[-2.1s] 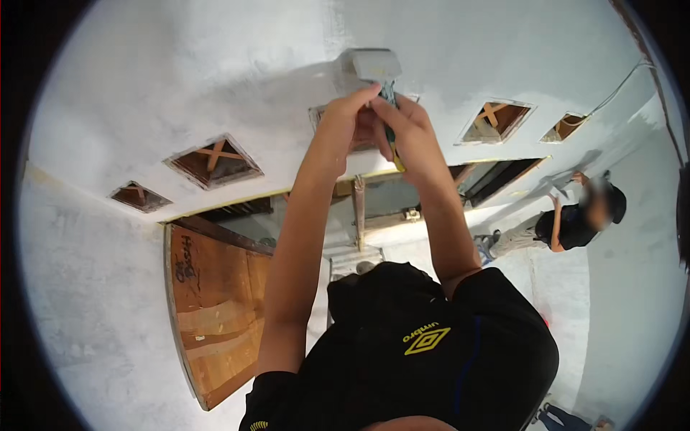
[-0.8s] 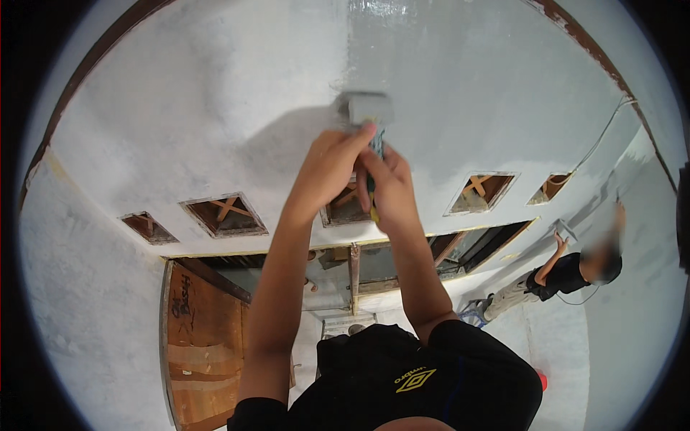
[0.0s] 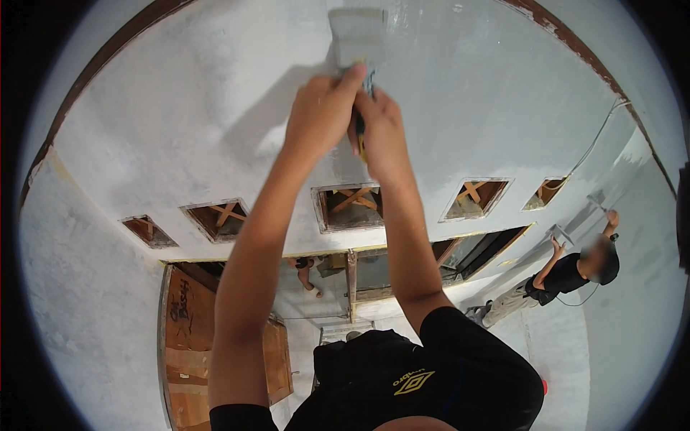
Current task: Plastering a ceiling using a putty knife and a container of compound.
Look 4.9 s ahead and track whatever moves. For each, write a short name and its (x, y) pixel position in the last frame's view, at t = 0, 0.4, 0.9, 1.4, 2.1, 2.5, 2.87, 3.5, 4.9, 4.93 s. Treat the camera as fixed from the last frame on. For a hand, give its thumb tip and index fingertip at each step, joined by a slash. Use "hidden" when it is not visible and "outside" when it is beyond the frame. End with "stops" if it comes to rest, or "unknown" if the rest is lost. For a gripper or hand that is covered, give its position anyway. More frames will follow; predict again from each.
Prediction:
wide paint brush with yellow-tipped handle: (363, 78) (358, 211) (367, 183) (385, 19) (358, 211) (360, 210) (363, 54) (334, 197) (371, 81) (371, 75)
left hand: (360, 68)/(351, 105) (354, 205)/(354, 232) (364, 174)/(360, 204) outside/(366, 34) (358, 202)/(357, 226) (357, 200)/(355, 226) (365, 35)/(352, 75) (332, 188)/(328, 215) (386, 102)/(373, 122) (385, 90)/(374, 112)
right hand: (357, 88)/(348, 109) (356, 218)/(349, 228) (363, 190)/(354, 203) (375, 16)/(361, 42) (358, 215)/(350, 227) (355, 214)/(347, 223) (356, 58)/(345, 83) (330, 203)/(323, 213) (367, 91)/(356, 116) (367, 79)/(356, 106)

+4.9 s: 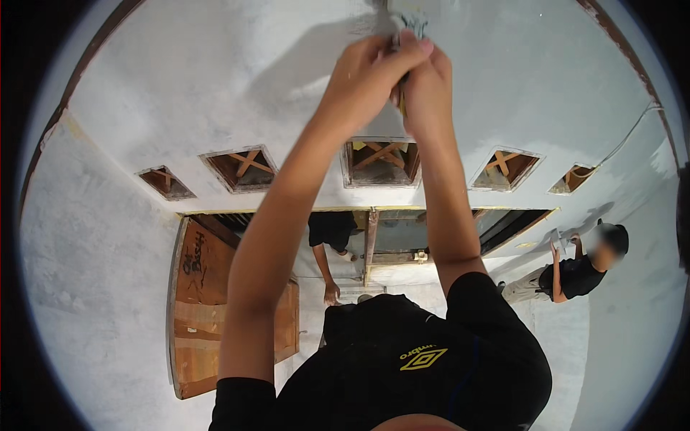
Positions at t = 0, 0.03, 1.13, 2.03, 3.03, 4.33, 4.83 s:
wide paint brush with yellow-tipped handle: (409, 28) (410, 22) (394, 179) (405, 60) (388, 190) (309, 382) (325, 389)
left hand: (425, 48)/(409, 69) (425, 35)/(411, 59) (400, 194)/(400, 205) (408, 80)/(407, 74) (387, 214)/(384, 208) outside (331, 430)/(327, 426)
right hand: (404, 38)/(391, 63) (405, 26)/(392, 52) (397, 184)/(390, 198) (402, 69)/(391, 84) (385, 201)/(376, 208) (310, 371)/(305, 366) (329, 385)/(332, 380)

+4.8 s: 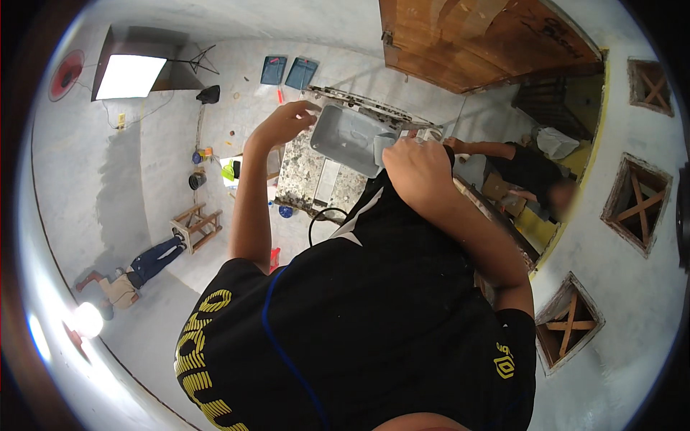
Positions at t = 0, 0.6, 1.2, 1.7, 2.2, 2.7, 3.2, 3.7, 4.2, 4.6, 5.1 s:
wide paint brush with yellow-tipped handle: (395, 151) (396, 148) (384, 143) (404, 146) (419, 157) (412, 138) (399, 156) (428, 163) (513, 173) (512, 268) (499, 284)
left hand: (312, 118)/(318, 111) (316, 119)/(318, 116) (317, 110)/(316, 111) (317, 110)/(317, 108) (317, 109)/(318, 107) (317, 110)/(320, 109) (318, 108)/(323, 103) (316, 109)/(325, 98) (292, 102)/(302, 85) (499, 154)/(519, 146) (504, 273)/(498, 263)
right hand: (401, 161)/(405, 165) (411, 160)/(413, 165) (405, 149)/(404, 152) (425, 150)/(427, 151) (432, 170)/(436, 162) (434, 157)/(430, 143) (418, 166)/(420, 156) (442, 177)/(443, 177) (505, 192)/(509, 193) (503, 270)/(495, 265) (497, 284)/(490, 278)

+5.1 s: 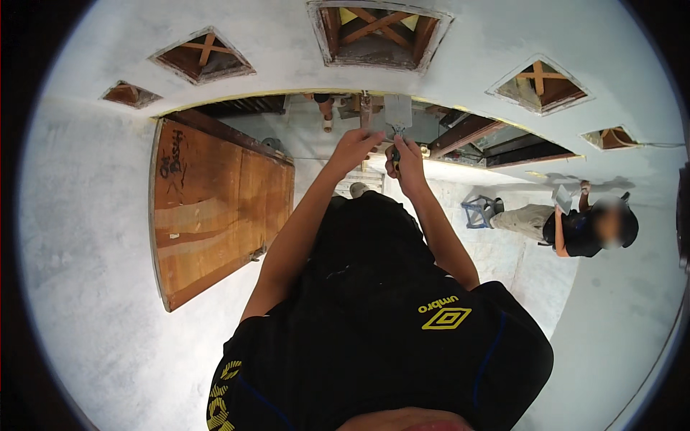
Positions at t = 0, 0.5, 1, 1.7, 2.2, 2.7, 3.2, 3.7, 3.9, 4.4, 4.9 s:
wide paint brush with yellow-tipped handle: (397, 131) (403, 116) (409, 111) (400, 123) (407, 103) (398, 119) (414, 115) (412, 122) (410, 126) (421, 117) (389, 123)
left hand: (381, 134)/(379, 139) (397, 114)/(401, 127) (412, 121)/(409, 130) (405, 128)/(406, 135) (404, 107)/(402, 126) (397, 123)/(398, 139) (408, 120)/(414, 130) (410, 129)/(415, 138) (408, 131)/(413, 139) (408, 127)/(418, 139) (378, 118)/(397, 132)
right hand: (397, 136)/(394, 147) (402, 122)/(395, 134) (409, 122)/(398, 128) (405, 129)/(397, 140) (407, 111)/(398, 123) (399, 126)/(393, 138) (417, 121)/(410, 134) (417, 131)/(407, 138) (416, 134)/(408, 142) (425, 124)/(415, 135) (393, 131)/(382, 139)

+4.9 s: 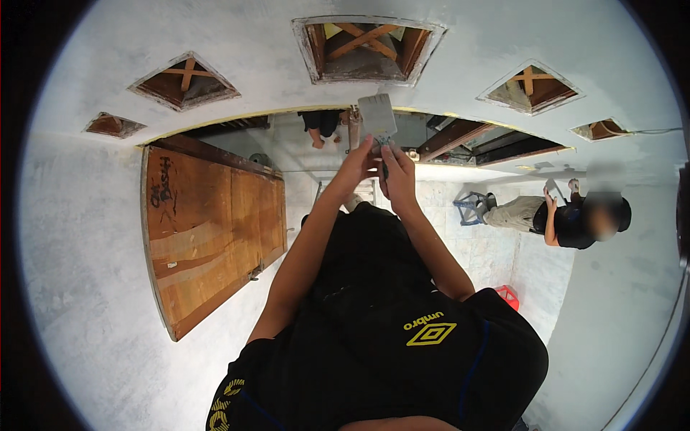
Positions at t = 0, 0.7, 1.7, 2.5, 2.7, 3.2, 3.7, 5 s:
wide paint brush with yellow-tipped handle: (382, 138) (369, 136) (375, 117) (370, 131) (371, 134) (375, 122) (370, 112) (366, 135)
left hand: (370, 134)/(389, 145) (369, 138)/(376, 147) (375, 125)/(381, 128) (383, 141)/(382, 142) (383, 143)/(383, 147) (383, 133)/(382, 137) (369, 124)/(375, 123) (373, 142)/(377, 147)
right hand: (386, 146)/(375, 155) (377, 140)/(371, 149) (381, 124)/(373, 131) (377, 134)/(372, 147) (378, 137)/(373, 148) (379, 125)/(374, 139) (373, 116)/(370, 131) (374, 136)/(368, 148)

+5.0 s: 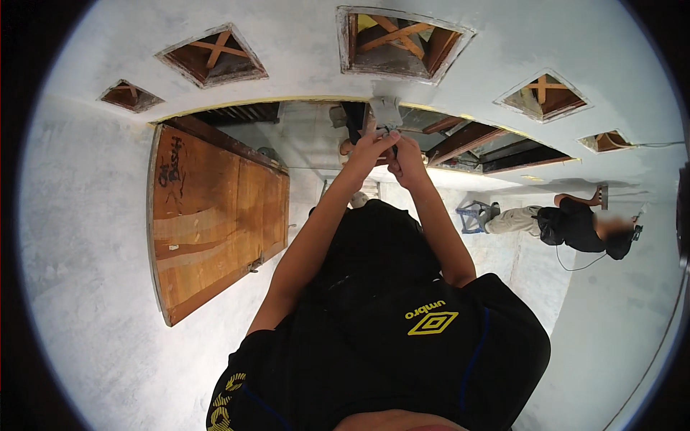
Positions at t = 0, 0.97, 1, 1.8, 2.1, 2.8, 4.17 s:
wide paint brush with yellow-tipped handle: (387, 128) (388, 121) (386, 121) (369, 121) (363, 124) (370, 109) (297, 183)
left hand: (394, 134)/(396, 140) (394, 131)/(397, 126) (393, 131)/(396, 128) (370, 125)/(371, 135) (366, 130)/(368, 140) (380, 124)/(369, 113) (219, 235)/(203, 214)
right hand: (394, 130)/(387, 141) (393, 124)/(386, 136) (393, 125)/(386, 137) (370, 129)/(373, 138) (366, 133)/(367, 140) (372, 116)/(363, 127) (301, 191)/(302, 185)

